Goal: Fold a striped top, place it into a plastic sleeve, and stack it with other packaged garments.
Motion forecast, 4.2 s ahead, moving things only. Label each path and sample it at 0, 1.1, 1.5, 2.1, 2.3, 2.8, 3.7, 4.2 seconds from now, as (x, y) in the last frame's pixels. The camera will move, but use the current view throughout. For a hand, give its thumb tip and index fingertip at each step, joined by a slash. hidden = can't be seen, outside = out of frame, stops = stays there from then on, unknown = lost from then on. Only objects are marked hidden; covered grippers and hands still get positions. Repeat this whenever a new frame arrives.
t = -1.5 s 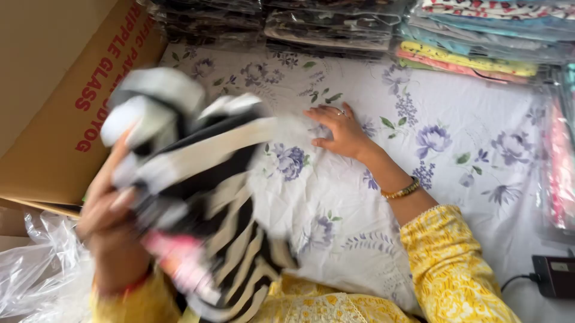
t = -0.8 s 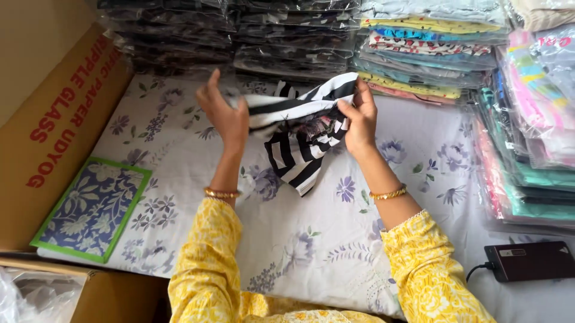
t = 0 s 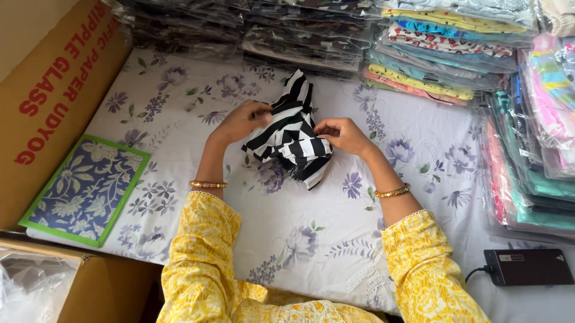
black and white striped top: (289, 136) (325, 98) (334, 133) (374, 87) (343, 122) (348, 132) (344, 142) (348, 138)
left hand: (265, 109)/(267, 109) (175, 60)/(180, 48) (225, 56)/(228, 51) (266, 53)/(268, 43) (257, 127)/(264, 124) (264, 164)/(265, 153) (231, 168)/(231, 166) (260, 170)/(258, 166)
right hand: (319, 138)/(314, 131) (431, 85)/(449, 81) (481, 91)/(486, 85) (484, 97)/(492, 97) (407, 187)/(407, 171) (411, 215)/(403, 204) (430, 232)/(420, 221) (435, 228)/(420, 218)

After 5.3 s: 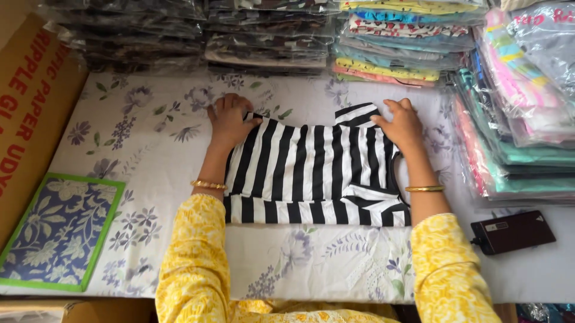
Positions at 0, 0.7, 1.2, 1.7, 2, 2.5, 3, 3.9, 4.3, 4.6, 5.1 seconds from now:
left hand: (259, 122)/(250, 111) (240, 113)/(236, 108) (232, 120)/(230, 114) (227, 133)/(229, 121) (238, 138)/(233, 132) (245, 145)/(242, 132) (237, 190)/(230, 182) (239, 176)/(238, 163) (235, 168)/(235, 156) (231, 168)/(220, 150) (236, 145)/(239, 138)
right hand: (373, 118)/(386, 102) (383, 111)/(388, 107) (404, 135)/(402, 132) (393, 151)/(398, 135) (383, 153)/(390, 145) (390, 152)/(394, 137) (382, 184)/(387, 174) (390, 170)/(386, 156) (374, 174)/(365, 167) (360, 190)/(357, 180) (356, 198)/(353, 183)

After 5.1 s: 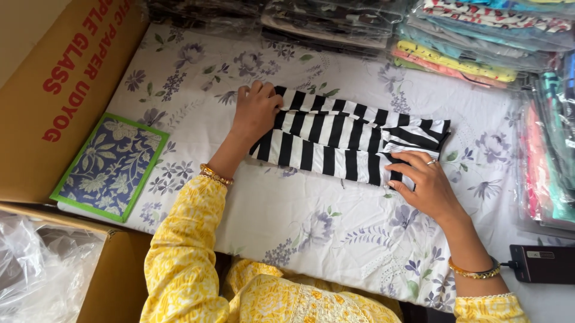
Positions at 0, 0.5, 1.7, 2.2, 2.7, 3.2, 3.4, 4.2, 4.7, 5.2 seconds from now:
black and white striped top: (346, 137) (346, 141) (381, 151) (377, 149) (389, 150) (409, 147) (433, 119) (379, 148) stops
left hand: (275, 110)/(279, 103) (275, 116)/(256, 108) (419, 124)/(415, 120) (417, 124)/(418, 114) (433, 129)/(441, 117) (438, 112)/(440, 97) (423, 68)/(432, 45) (360, 99)/(358, 82) (358, 106)/(366, 82) (357, 100)/(363, 80)
right hand: (390, 184)/(389, 168) (390, 185)/(388, 168) (414, 163)/(431, 139) (397, 175)/(419, 140) (421, 182)/(448, 154) (441, 180)/(463, 146) (483, 144)/(506, 110) (429, 127)/(437, 116) (424, 126)/(433, 115) (427, 122)/(433, 114)

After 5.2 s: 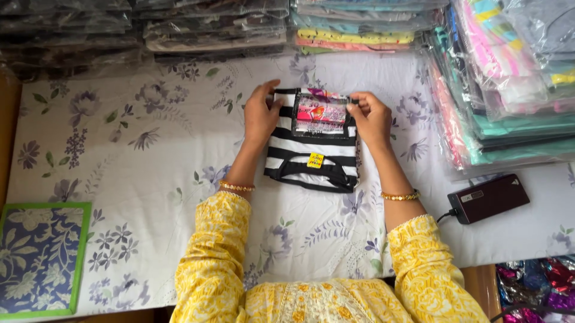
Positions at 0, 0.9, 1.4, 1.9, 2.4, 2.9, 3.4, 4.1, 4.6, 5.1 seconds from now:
black and white striped top: (314, 139) (318, 139) (320, 133) (318, 138) (318, 137) (318, 134) (320, 135) (321, 127) (319, 127) (317, 123)
left hand: (280, 102)/(278, 81) (278, 177)/(283, 166) (324, 120)/(322, 90) (299, 101)/(298, 82) (282, 93)/(285, 84) (276, 94)/(285, 84) (284, 96)/(291, 82) (270, 92)/(282, 77) (317, 119)/(315, 89) (297, 177)/(301, 142)
right hand: (350, 103)/(353, 95) (355, 190)/(351, 180) (318, 130)/(323, 99) (348, 110)/(352, 90) (363, 108)/(358, 98) (363, 105)/(357, 92) (360, 100)/(355, 88) (370, 87)/(366, 75) (323, 114)/(326, 86) (332, 173)/(336, 137)

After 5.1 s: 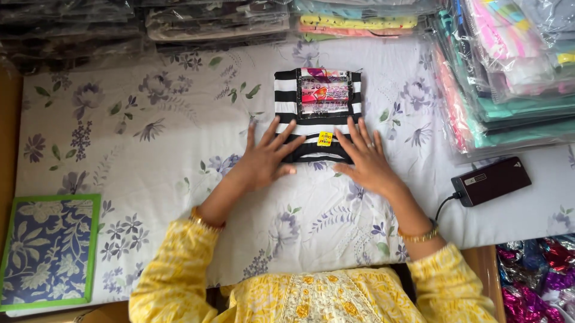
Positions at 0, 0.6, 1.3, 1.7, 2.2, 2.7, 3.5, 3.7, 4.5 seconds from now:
left hand: (297, 172)/(302, 136) (289, 185)/(296, 151) (293, 155)/(278, 131) (316, 106)/(313, 83) (273, 78)/(282, 63) (282, 74)/(280, 74) (272, 78)/(281, 69) (267, 75)/(278, 63) (320, 125)/(319, 86)
right hand: (334, 167)/(338, 129) (335, 185)/(345, 148) (353, 156)/(368, 120) (321, 110)/(324, 81) (363, 80)/(349, 64) (360, 83)/(352, 71) (364, 75)/(357, 70) (363, 72)/(357, 67) (335, 91)/(331, 71)

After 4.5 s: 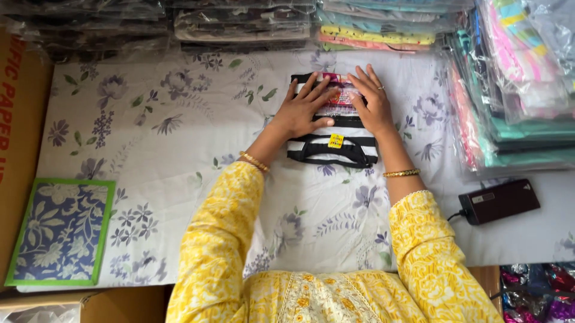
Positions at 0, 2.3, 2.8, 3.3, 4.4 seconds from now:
clear plastic sleeve: hidden hidden hidden (201, 152) (253, 187)
right hand: (351, 94)/(350, 75) (247, 202)/(227, 183) (256, 207)/(233, 191) (267, 205)/(264, 148) (281, 189)/(270, 165)

